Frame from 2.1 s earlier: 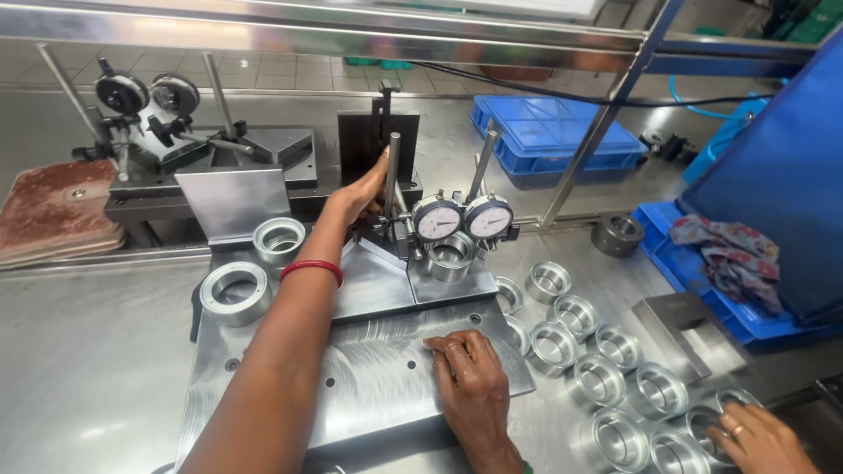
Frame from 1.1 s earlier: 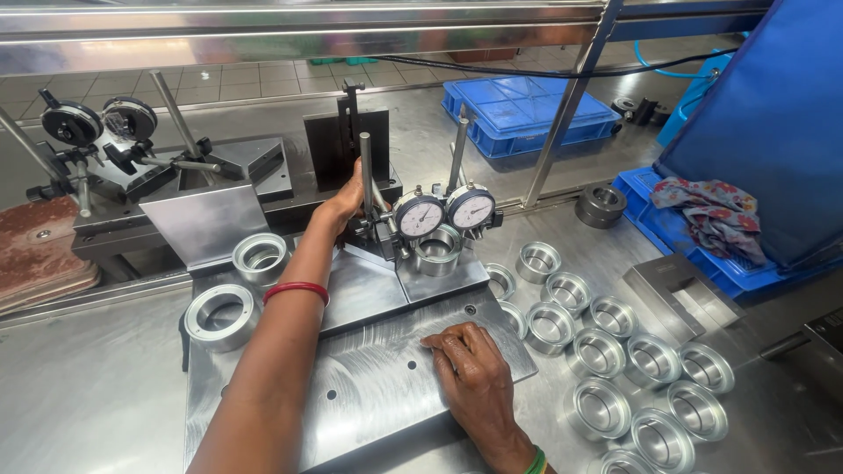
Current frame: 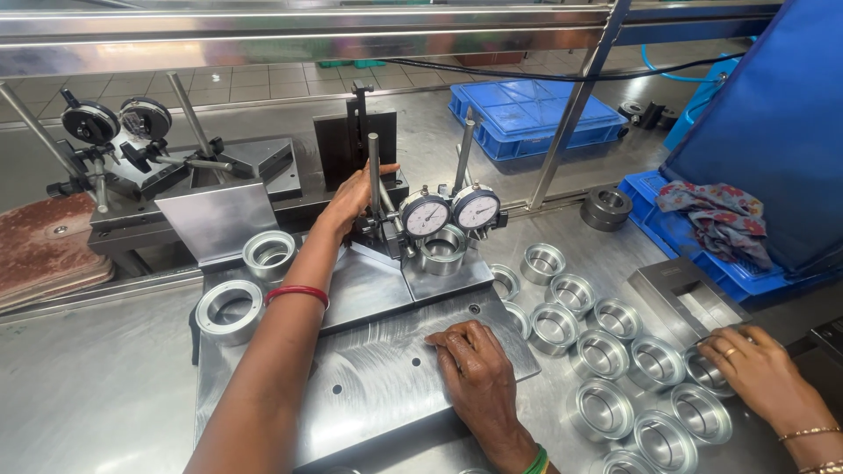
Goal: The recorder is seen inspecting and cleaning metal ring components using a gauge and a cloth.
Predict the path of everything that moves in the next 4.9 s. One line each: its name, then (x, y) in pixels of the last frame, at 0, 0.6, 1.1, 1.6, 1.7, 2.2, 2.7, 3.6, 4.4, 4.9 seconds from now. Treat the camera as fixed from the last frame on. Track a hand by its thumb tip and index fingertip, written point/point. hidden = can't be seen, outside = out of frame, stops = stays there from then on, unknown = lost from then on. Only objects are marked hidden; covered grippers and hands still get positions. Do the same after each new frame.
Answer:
left hand: (371, 156)/(397, 170) (372, 153)/(388, 151) (359, 148)/(383, 185) (368, 154)/(388, 183) (366, 152)/(388, 182) (371, 155)/(385, 170) (364, 155)/(396, 199) (362, 155)/(397, 200) (362, 152)/(394, 195) (317, 153)/(331, 158)

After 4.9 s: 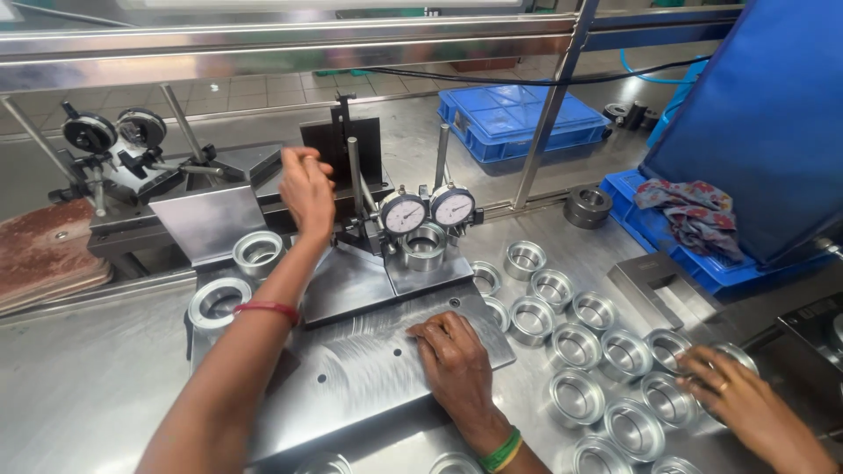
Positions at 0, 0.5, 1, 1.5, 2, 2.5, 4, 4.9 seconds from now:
metal ring: (423, 246) (434, 242) (462, 304) (330, 259) (342, 255) stops
metal ring: (601, 461) (601, 461) (609, 473) (520, 385) (412, 254) (411, 240) hidden (438, 380)
metal ring: hidden hidden hidden hidden hidden hidden outside (425, 233)
left hand: (306, 153)/(320, 158) (459, 281)/(451, 233) (460, 341)/(459, 322) (326, 297)/(324, 274) outside/(444, 453) outside (558, 439)/(580, 415) (436, 403)/(436, 373)
right hand: (422, 336)/(412, 330) (491, 404)/(485, 389) outside (514, 436)/(522, 408) (400, 287)/(404, 268) (373, 286)/(396, 248) outside (407, 263)/(420, 241)

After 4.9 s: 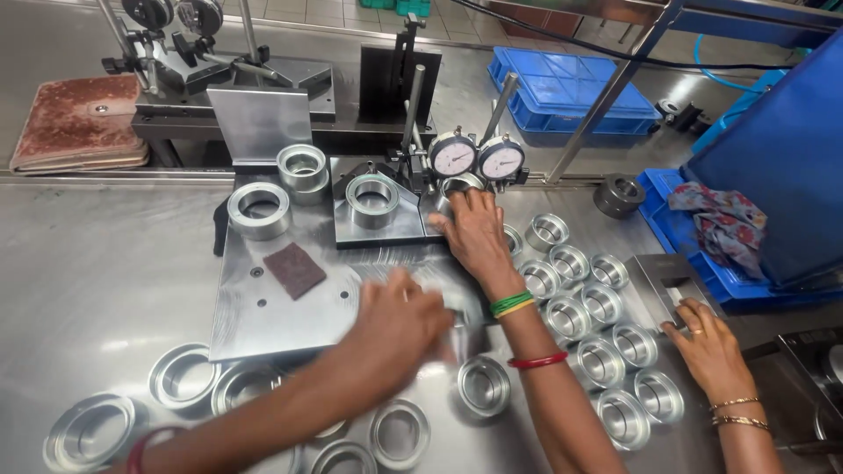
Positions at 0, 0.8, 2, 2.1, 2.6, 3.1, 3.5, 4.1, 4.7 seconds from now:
metal ring: (448, 336) (423, 363) (419, 349) stops
metal ring: (461, 194) (467, 210) (459, 196) (459, 196) (466, 391) (404, 431) stops
metal ring: (483, 386) hidden (488, 398) (489, 397) (523, 270) (465, 191) (460, 193) (506, 387) (456, 419)
metal ring: (619, 420) (619, 420) (619, 420) (619, 420) (619, 420) (619, 420) (619, 420) (574, 379) (480, 182)
left hand: (443, 356)/(449, 329) (461, 232)/(461, 222) (459, 209)/(462, 201) (458, 211)/(462, 200) (445, 405)/(459, 396) (424, 451)/(442, 441) (452, 244)/(468, 194) (484, 415)/(499, 403) (453, 294)/(460, 281)
right hand: (436, 219)/(453, 200) (432, 401)/(425, 370) (477, 435)/(483, 418) (478, 435)/(485, 418) (516, 298)/(533, 285) (439, 207)/(453, 198) (519, 302)/(527, 285) (562, 392)/(583, 380) (439, 199)/(456, 191)

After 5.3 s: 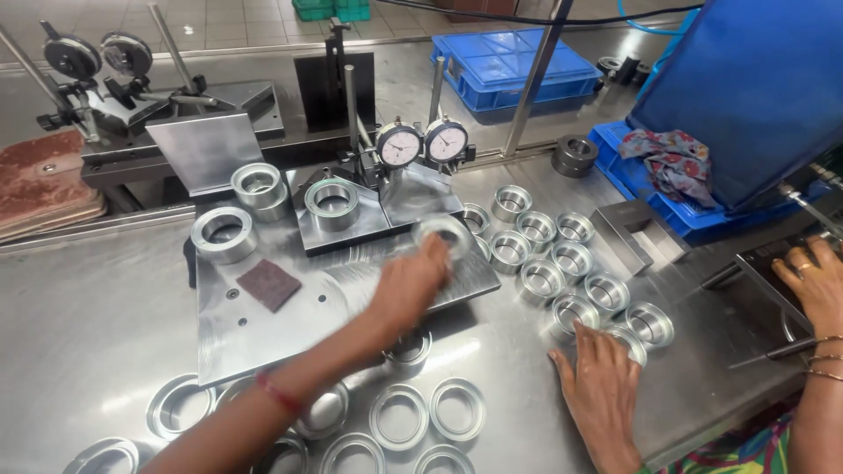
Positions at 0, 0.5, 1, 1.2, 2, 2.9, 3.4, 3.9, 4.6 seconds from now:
metal ring: (456, 409) (456, 409) (438, 428) (429, 437) hidden hidden hidden hidden hidden
metal ring: (441, 240) (465, 360) (392, 359) stops
metal ring: (623, 346) (552, 327) (408, 194) (405, 187) (484, 402) (465, 451) hidden hidden hidden
metal ring: (103, 461) (103, 461) (103, 461) (103, 461) (103, 461) (103, 461) (93, 462) outside outside
metal ring: hidden (299, 417) (299, 417) (291, 422) (289, 409) (289, 409) (289, 409) (227, 400) outside
left hand: (439, 270)/(438, 256) (463, 393)/(459, 376) (410, 436)/(402, 386) (397, 446)/(391, 387) (481, 448)/(474, 389) outside/(446, 447) outside/(187, 447) outside outside
right hand: (554, 355)/(579, 325) (539, 346)/(550, 337) (397, 221)/(406, 209) (384, 207)/(399, 194) (487, 441)/(491, 421) (536, 304)/(559, 282) (470, 336)/(489, 313) (273, 419)/(270, 378) outside

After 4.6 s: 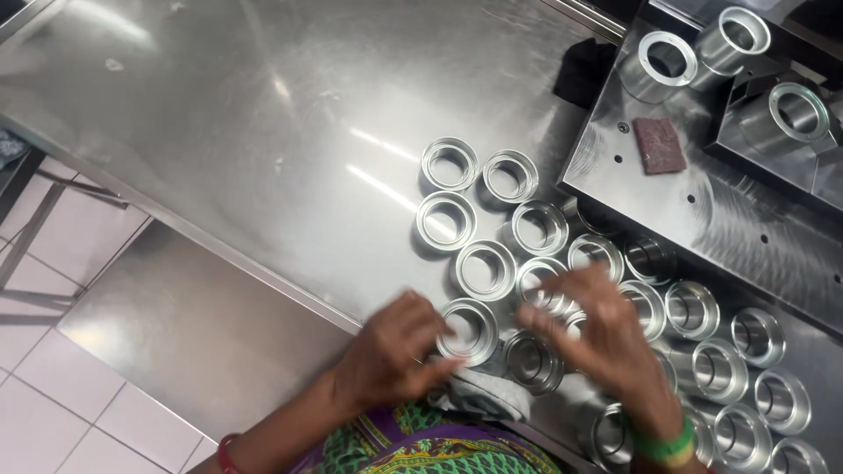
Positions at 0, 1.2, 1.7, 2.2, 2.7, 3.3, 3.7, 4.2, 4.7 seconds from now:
metal ring: (445, 221) (426, 204) (462, 239) (531, 273) (586, 316) (581, 293) (561, 306) (480, 271) (250, 6)
grey cloth: (485, 394) hidden hidden (532, 276) (563, 361) (538, 369) (635, 319) (609, 294) (641, 297)
left hand: (461, 351)/(449, 322) (429, 259)/(441, 229) (456, 181)/(460, 210) (497, 220)/(515, 238) (557, 224)/(580, 246) (531, 224)/(567, 249) (518, 213)/(576, 231) (507, 271)/(494, 200) (452, 199)/(447, 159)

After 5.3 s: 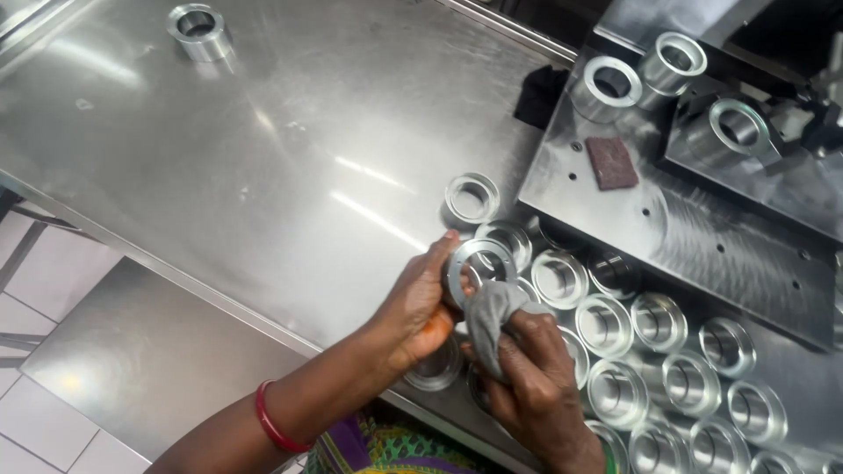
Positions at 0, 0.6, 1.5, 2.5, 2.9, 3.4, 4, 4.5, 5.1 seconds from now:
metal ring: (479, 273) (531, 369) (475, 323) (292, 103) (292, 103) (292, 103) (292, 103) hidden hidden
metal ring: (470, 199) (470, 199) (470, 199) (469, 213) (483, 293) (508, 358) (523, 369) (496, 344) (403, 260)
grey cloth: (501, 320) (516, 428) (569, 360) (615, 364) (531, 319) (551, 396) (516, 440) (550, 391) (657, 443)
left hand: (450, 228)/(463, 250) (502, 288)/(521, 305) (444, 246)/(525, 266) (482, 256)/(477, 233) (463, 245)/(470, 270) (486, 310)/(495, 331) (513, 294)/(539, 320) (455, 277)/(525, 289) (429, 271)/(407, 270)
right hand: (471, 352)/(478, 328) (580, 308)/(554, 305) (537, 409)/(580, 369) (637, 330)/(645, 327) (509, 351)/(520, 317) (571, 341)/(557, 320) (579, 331)/(527, 356) (525, 391)/(545, 376) (742, 449)/(694, 439)

